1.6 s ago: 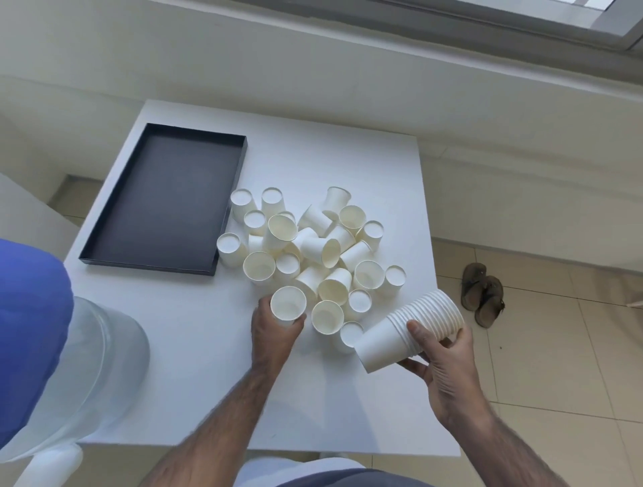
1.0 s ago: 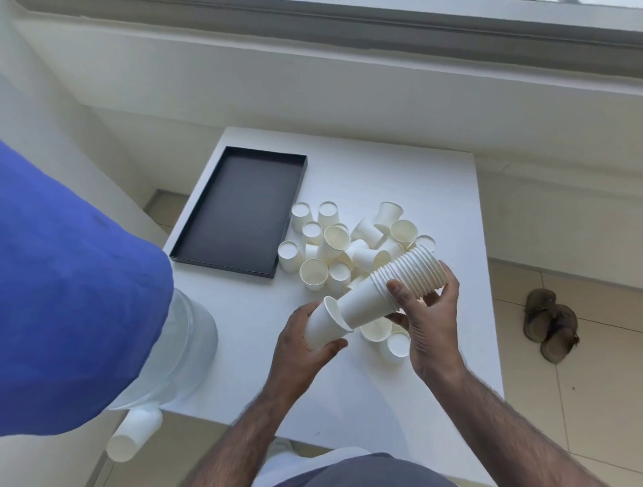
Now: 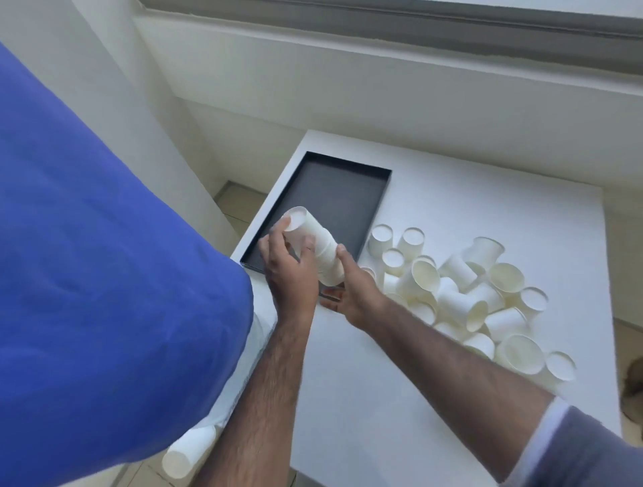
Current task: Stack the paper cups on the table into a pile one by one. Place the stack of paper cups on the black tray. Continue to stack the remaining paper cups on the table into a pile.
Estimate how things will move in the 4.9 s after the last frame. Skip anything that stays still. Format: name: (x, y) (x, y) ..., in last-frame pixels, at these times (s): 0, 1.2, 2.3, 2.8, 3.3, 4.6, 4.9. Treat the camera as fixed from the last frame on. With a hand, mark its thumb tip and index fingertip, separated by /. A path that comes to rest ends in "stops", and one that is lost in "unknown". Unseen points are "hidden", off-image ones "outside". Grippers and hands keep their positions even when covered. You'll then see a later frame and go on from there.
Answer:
stack of white paper cups: (314, 246) (262, 241) (258, 247) stops
white paper cup: (467, 401) (467, 401) (467, 401) (458, 394) (430, 415) (381, 387) (395, 384)
white paper cup: (463, 309) (463, 309) (463, 309) (463, 309) (463, 309) (465, 338) (423, 361)
left hand: (306, 237)/(288, 219) (268, 249)/(250, 227) (371, 421)/(362, 392) (375, 444)/(371, 420) (410, 451)/(402, 384) (398, 415)/(381, 368) (411, 411)/(398, 361)
right hand: (334, 249)/(327, 265) (296, 252)/(292, 257) (483, 431)/(467, 386) (478, 423)/(452, 395) (429, 430)/(430, 383) (462, 337)/(467, 301) (424, 367)/(431, 322)

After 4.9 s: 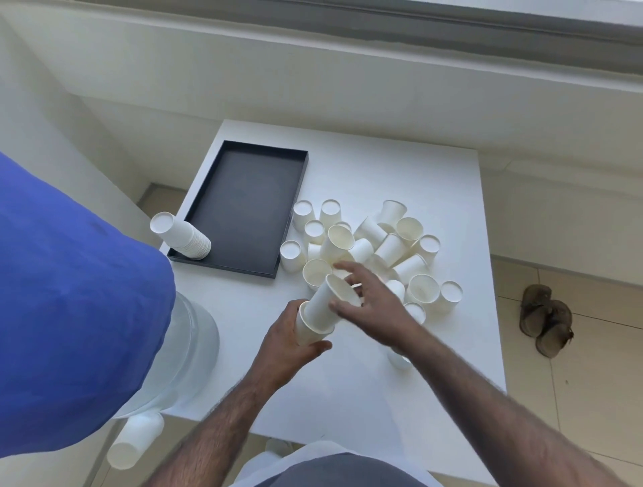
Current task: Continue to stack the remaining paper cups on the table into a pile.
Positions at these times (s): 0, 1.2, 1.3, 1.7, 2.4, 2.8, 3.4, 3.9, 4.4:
white paper cup: (338, 242) (322, 269) (313, 301) (343, 326) hidden hidden hidden hidden hidden
stack of white paper cups: hidden (285, 329) (296, 331) (342, 335) (384, 316) (400, 344) (366, 332) (370, 319) (392, 328)
white paper cup: (316, 272) (316, 272) (316, 272) (316, 272) (316, 272) (323, 282) (343, 308) hidden hidden
left hand: (328, 344)/(314, 307) (303, 353)/(287, 310) (312, 352)/(300, 309) (363, 351)/(343, 301) (334, 306)/(312, 265) (332, 292)/(317, 262) (358, 312)/(345, 291) (315, 266)/(302, 248) (290, 272)/(284, 257)
right hand: (329, 303)/(333, 267) (312, 279)/(320, 250) (309, 305)/(315, 270) (330, 334)/(335, 295) (373, 342)/(382, 311) (389, 369)/(397, 334) (364, 355)/(369, 320) (363, 343)/(373, 299) (383, 350)/(394, 306)

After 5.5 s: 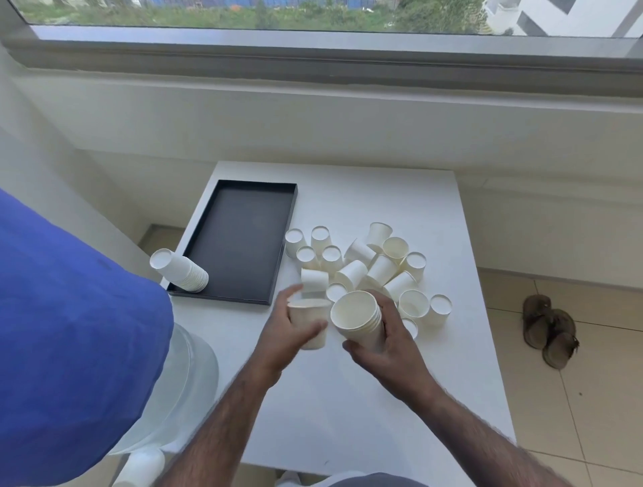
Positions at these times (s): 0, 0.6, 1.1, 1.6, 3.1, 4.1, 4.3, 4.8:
stack of white paper cups: (359, 319) (346, 328) (355, 327) (392, 331) (324, 342) (268, 319) (308, 313) (315, 332)
white paper cup: (309, 321) (327, 313) hidden hidden hidden hidden hidden hidden
white paper cup: (337, 294) (337, 294) (337, 294) (337, 294) (337, 294) (322, 331) (335, 325) hidden
left hand: (328, 325)/(308, 288) (337, 317)/(328, 298) (314, 288)/(307, 289) (313, 286)/(309, 293) (341, 371)/(322, 316) (270, 313)/(253, 298) (312, 312)/(302, 300) (318, 330)/(299, 315)
right hand: (349, 345)/(359, 296) (345, 352)/(349, 305) (346, 351)/(356, 297) (379, 352)/(393, 300) (330, 318)/(325, 317) (332, 334)/(335, 321) (341, 330)/(344, 316) (366, 316)/(376, 299)

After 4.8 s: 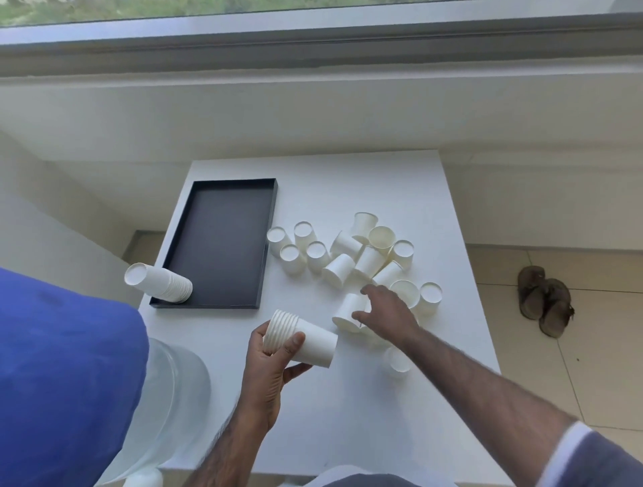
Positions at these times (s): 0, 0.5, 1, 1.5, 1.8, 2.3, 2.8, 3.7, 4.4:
stack of white paper cups: (300, 338) (264, 344) (282, 329) (298, 350) (267, 362) (265, 350) (326, 338) (314, 351) (302, 354)
white paper cup: (351, 311) (339, 315) (323, 332) hidden hidden hidden hidden hidden hidden
white paper cup: (359, 309) (359, 309) (359, 309) (359, 309) (339, 309) (321, 338) (367, 356) hidden hidden
white paper cup: (398, 362) (398, 362) (398, 362) (398, 362) (398, 362) (398, 362) (398, 362) (398, 362) (381, 386)
left hand: (301, 338)/(284, 321) (268, 345)/(246, 324) (286, 332)/(260, 309) (300, 356)/(271, 330) (269, 368)/(240, 345) (273, 355)/(242, 331) (349, 355)/(313, 313) (336, 372)/(281, 312) (313, 362)/(278, 323)
right hand: (355, 313)/(364, 294) (333, 323)/(342, 297) (325, 338)/(328, 319) (339, 329)/(348, 312) (337, 322)/(346, 288) (323, 340)/(337, 313) (349, 348)/(355, 338) (408, 382)/(405, 355) (379, 381)/(383, 351)

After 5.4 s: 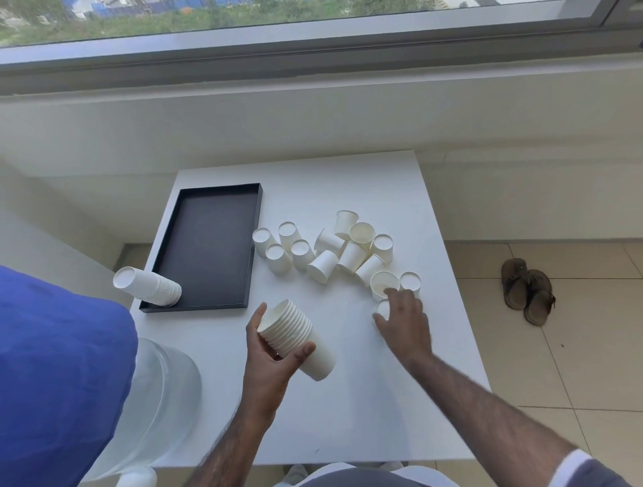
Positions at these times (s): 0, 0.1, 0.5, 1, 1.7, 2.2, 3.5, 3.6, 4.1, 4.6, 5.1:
stack of white paper cups: (296, 338) (296, 341) (290, 339) (284, 324) (360, 346) (453, 333) (428, 302) (441, 308) (499, 329) (483, 311) (422, 281)
white paper cup: (385, 310) (386, 312) (384, 322) (347, 336) hidden hidden hidden hidden hidden hidden hidden
white paper cup: (385, 284) (385, 284) (385, 284) (385, 284) (385, 284) (385, 284) (405, 324) (417, 330) hidden hidden hidden
white paper cup: (370, 268) (370, 268) (370, 268) (370, 268) (370, 268) (370, 268) (370, 268) (370, 268) (384, 272) (363, 300) (380, 316)
left hand: (316, 349)/(272, 306) (317, 352)/(276, 308) (306, 345)/(271, 309) (293, 326)/(263, 308) (373, 342)/(352, 300) (389, 316)/(364, 274) (433, 340)/(423, 305) (447, 349)/(437, 311) (390, 287)/(372, 262) (369, 316)/(356, 293) (388, 339)/(382, 305)
right hand: (377, 314)/(390, 295) (382, 320)/(388, 297) (379, 342)/(392, 317) (354, 339)/(360, 331) (353, 358)/(362, 296) (439, 341)/(468, 295) (413, 316)/(450, 281) (421, 322)/(459, 290) (482, 334)/(527, 311) (468, 315)/(513, 291) (403, 293)/(444, 262)

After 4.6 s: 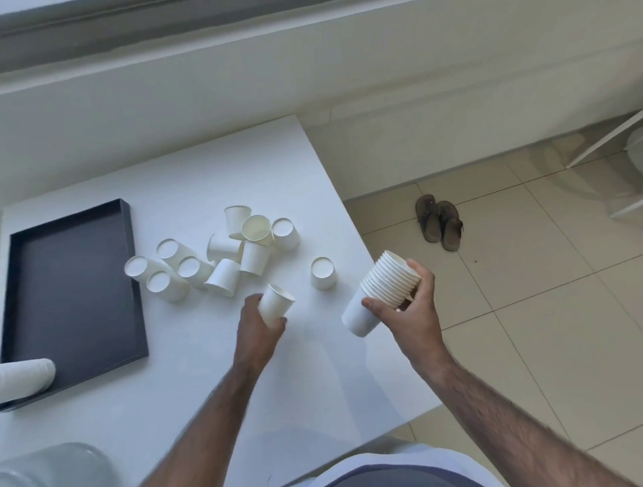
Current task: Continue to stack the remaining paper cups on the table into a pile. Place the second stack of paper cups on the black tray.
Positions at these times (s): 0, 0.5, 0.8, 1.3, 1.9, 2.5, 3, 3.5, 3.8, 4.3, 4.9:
stack of white paper cups: (381, 293) (310, 285) (351, 296) (417, 297) (353, 269) (182, 326) (71, 356) (43, 359) (33, 355) (20, 365) (26, 367)
white paper cup: (274, 304) (281, 330) (330, 327) hidden hidden hidden hidden hidden hidden hidden hidden
white paper cup: (323, 272) (323, 272) (323, 272) (324, 268) (286, 316) (164, 354) hidden hidden hidden hidden hidden
left hand: (283, 320)/(264, 299) (298, 350)/(283, 314) (357, 343)/(338, 291) (336, 275)/(319, 249) (274, 337)/(264, 321) (149, 371)/(139, 358) (45, 361)/outside (20, 365)/outside (13, 363)/outside (48, 379)/(8, 384) (215, 414)/(195, 393)
right hand: (366, 304)/(404, 262) (291, 307)/(327, 255) (332, 308)/(369, 257) (400, 306)/(442, 264) (331, 274)/(374, 240) (177, 326)/(198, 308) (86, 341)/(91, 351) (43, 340)/(52, 348) (37, 339)/(36, 347) (100, 349)/(116, 352) (323, 361)/(323, 366)

